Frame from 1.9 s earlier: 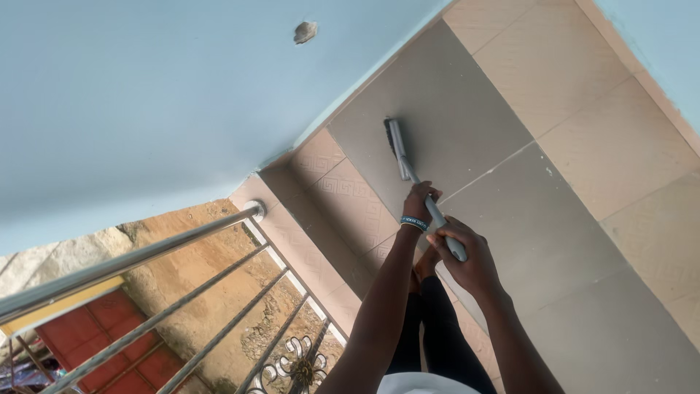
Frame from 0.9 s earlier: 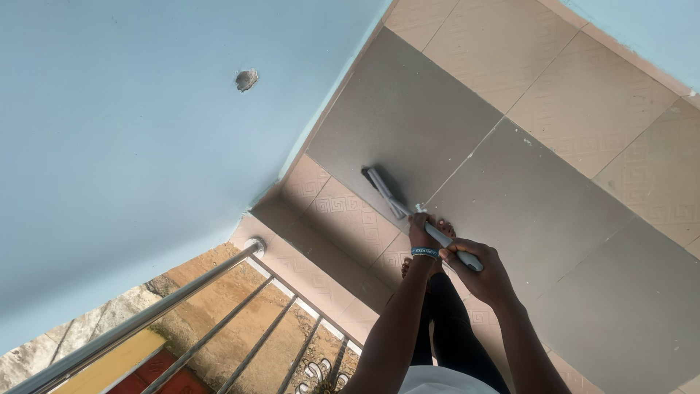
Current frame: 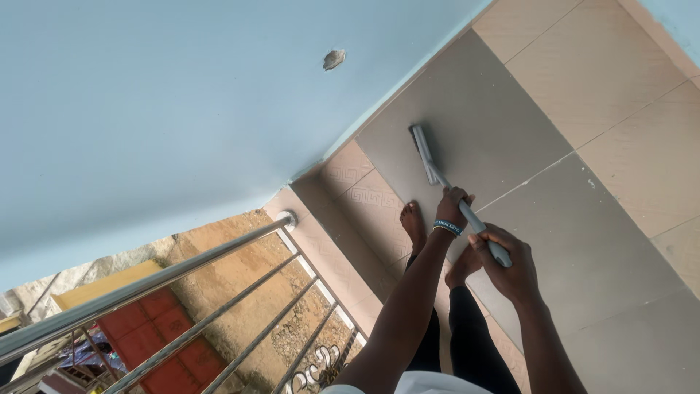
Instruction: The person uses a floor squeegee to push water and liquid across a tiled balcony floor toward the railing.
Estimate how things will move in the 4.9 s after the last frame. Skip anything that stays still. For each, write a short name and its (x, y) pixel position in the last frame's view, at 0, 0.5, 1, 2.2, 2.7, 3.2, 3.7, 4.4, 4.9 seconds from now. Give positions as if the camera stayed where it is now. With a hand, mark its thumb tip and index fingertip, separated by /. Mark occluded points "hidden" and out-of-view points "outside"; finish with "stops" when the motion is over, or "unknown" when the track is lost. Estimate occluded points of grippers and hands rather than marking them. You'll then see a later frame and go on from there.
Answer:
grey long-handled floor squeegee brush: (446, 186) (363, 201) (345, 199) (445, 128) (476, 121) (462, 114) (483, 91) (496, 124) (488, 124)
left hand: (471, 196)/(466, 201) (391, 196)/(388, 202) (372, 194)/(370, 200) (463, 157)/(459, 154) (491, 149)/(482, 150) (476, 142)/(469, 144) (496, 119)/(487, 111) (502, 163)/(490, 159) (490, 165)/(491, 163)
right hand: (471, 238)/(473, 241) (390, 210)/(394, 215) (369, 209)/(375, 214) (453, 180)/(456, 183) (487, 174)/(484, 179) (482, 166)/(475, 169) (498, 133)/(489, 138) (485, 179)/(483, 180) (508, 188)/(500, 190)

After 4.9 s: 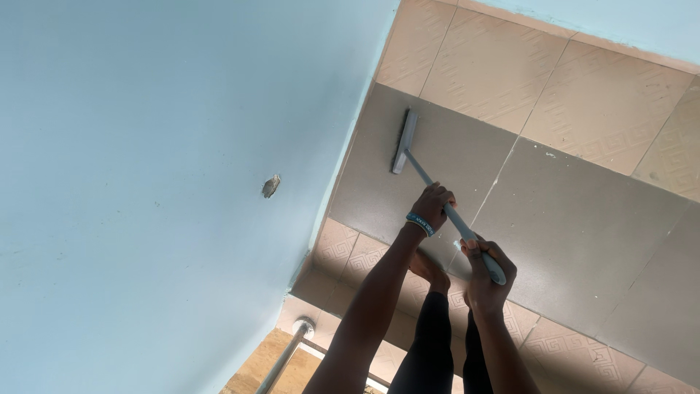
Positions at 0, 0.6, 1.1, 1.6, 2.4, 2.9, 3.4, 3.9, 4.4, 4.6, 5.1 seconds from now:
grey long-handled floor squeegee brush: (428, 181) (405, 186) (410, 211) (433, 233) (504, 265) (549, 289) (577, 291) (600, 263) (579, 235) (544, 213) (516, 190)
left hand: (452, 206)/(451, 203) (441, 196)/(431, 201) (441, 222)/(433, 224) (464, 246)/(458, 248) (521, 274)/(513, 276) (561, 302)/(550, 305) (590, 316)/(576, 306) (597, 278)/(589, 278) (577, 264)/(574, 258) (552, 240)/(546, 239) (529, 217)/(528, 212)
right hand: (473, 243)/(467, 245) (466, 215)/(461, 219) (468, 253)/(464, 254) (508, 288)/(500, 284) (562, 338)/(558, 328) (627, 377)/(625, 363) (641, 378)/(635, 367) (657, 352)/(653, 346) (632, 313)/(628, 303) (599, 291)/(596, 279) (552, 259)/(548, 255)

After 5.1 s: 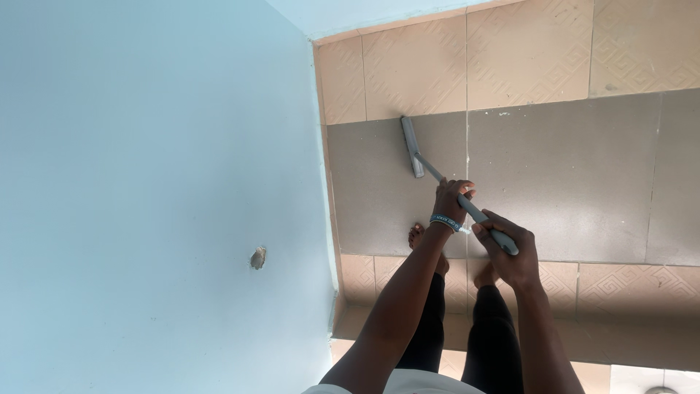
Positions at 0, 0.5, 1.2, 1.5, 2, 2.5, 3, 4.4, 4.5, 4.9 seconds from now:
grey long-handled floor squeegee brush: (440, 177) (395, 191) (425, 139) (436, 128) (463, 109) (434, 86) (374, 75) (373, 37) (382, 33) (387, 38)
left hand: (472, 192)/(471, 187) (426, 190)/(428, 192) (451, 149)/(453, 151) (458, 143)/(458, 145) (480, 132)/(477, 136) (457, 110)/(451, 115) (404, 98)/(403, 99) (401, 77)/(400, 75) (407, 79)/(406, 77) (412, 80)/(411, 76)
right hand: (475, 229)/(477, 224) (429, 215)/(432, 214) (474, 152)/(471, 159) (480, 154)/(478, 154) (490, 148)/(490, 150) (462, 115)/(462, 118) (416, 81)/(416, 78) (404, 62)/(407, 62) (409, 58)/(410, 62) (421, 55)/(421, 59)

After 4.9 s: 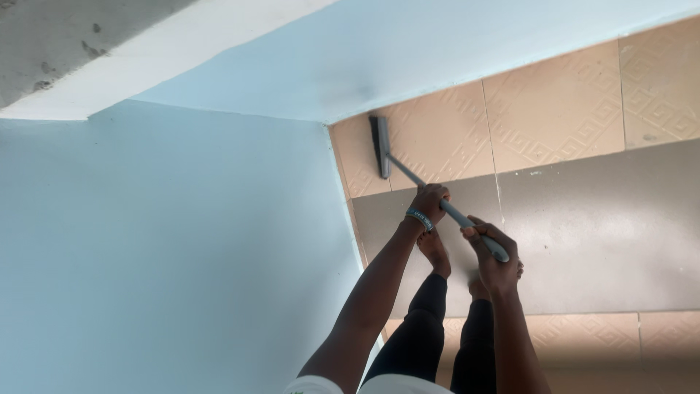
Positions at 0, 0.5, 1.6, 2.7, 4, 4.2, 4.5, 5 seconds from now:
grey long-handled floor squeegee brush: (419, 182) (474, 199) (618, 218) outside outside outside outside outside
left hand: (446, 202)/(445, 200) (495, 218)/(494, 220) (624, 239)/(605, 241) outside/(691, 288) outside outside outside outside
right hand: (468, 230)/(466, 225) (525, 264)/(524, 262) outside outside outside outside outside outside

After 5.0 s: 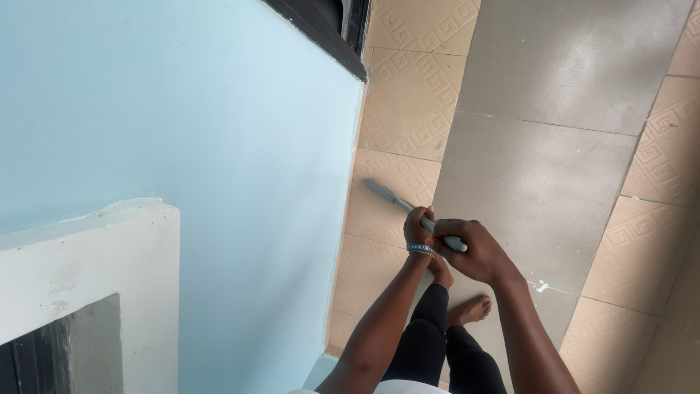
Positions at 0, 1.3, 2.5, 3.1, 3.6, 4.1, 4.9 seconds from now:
grey long-handled floor squeegee brush: (409, 208) (504, 314) (512, 347) (474, 332) (503, 351) (544, 392) outside
left hand: (432, 205)/(428, 218) (504, 303)/(495, 305) (498, 376)/(493, 362) (468, 361)/(458, 352) (490, 388)/(479, 373) outside/(503, 393) outside
right hand: (431, 246)/(431, 237) outside outside outside outside outside outside

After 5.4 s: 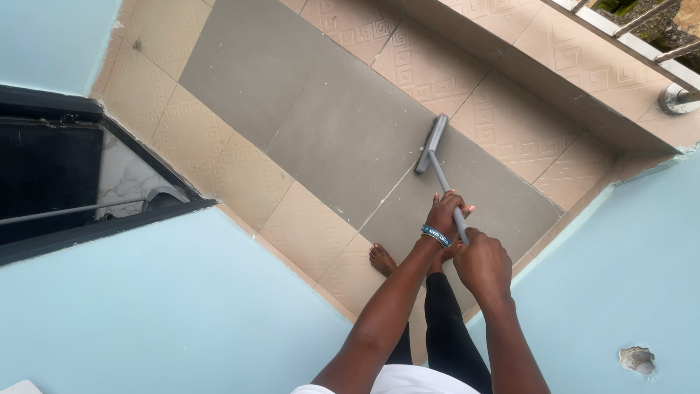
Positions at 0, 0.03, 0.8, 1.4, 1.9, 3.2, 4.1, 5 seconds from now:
grey long-handled floor squeegee brush: (441, 175) (437, 172) (417, 167) (407, 133) (376, 117) (342, 85) (404, 5) outside
left hand: (473, 209)/(461, 210) (471, 206)/(458, 207) (459, 190)/(447, 188) (446, 159)/(437, 157) (418, 142)/(412, 141) (390, 113)/(384, 119) (444, 40)/(433, 43) (412, 8)/(401, 16)
right hand: (461, 247)/(469, 237) (461, 244)/(467, 233) (467, 230)/(466, 213) (448, 183)/(448, 168) (418, 156)/(418, 145) (364, 117)/(373, 114) (421, 41)/(429, 38) outside

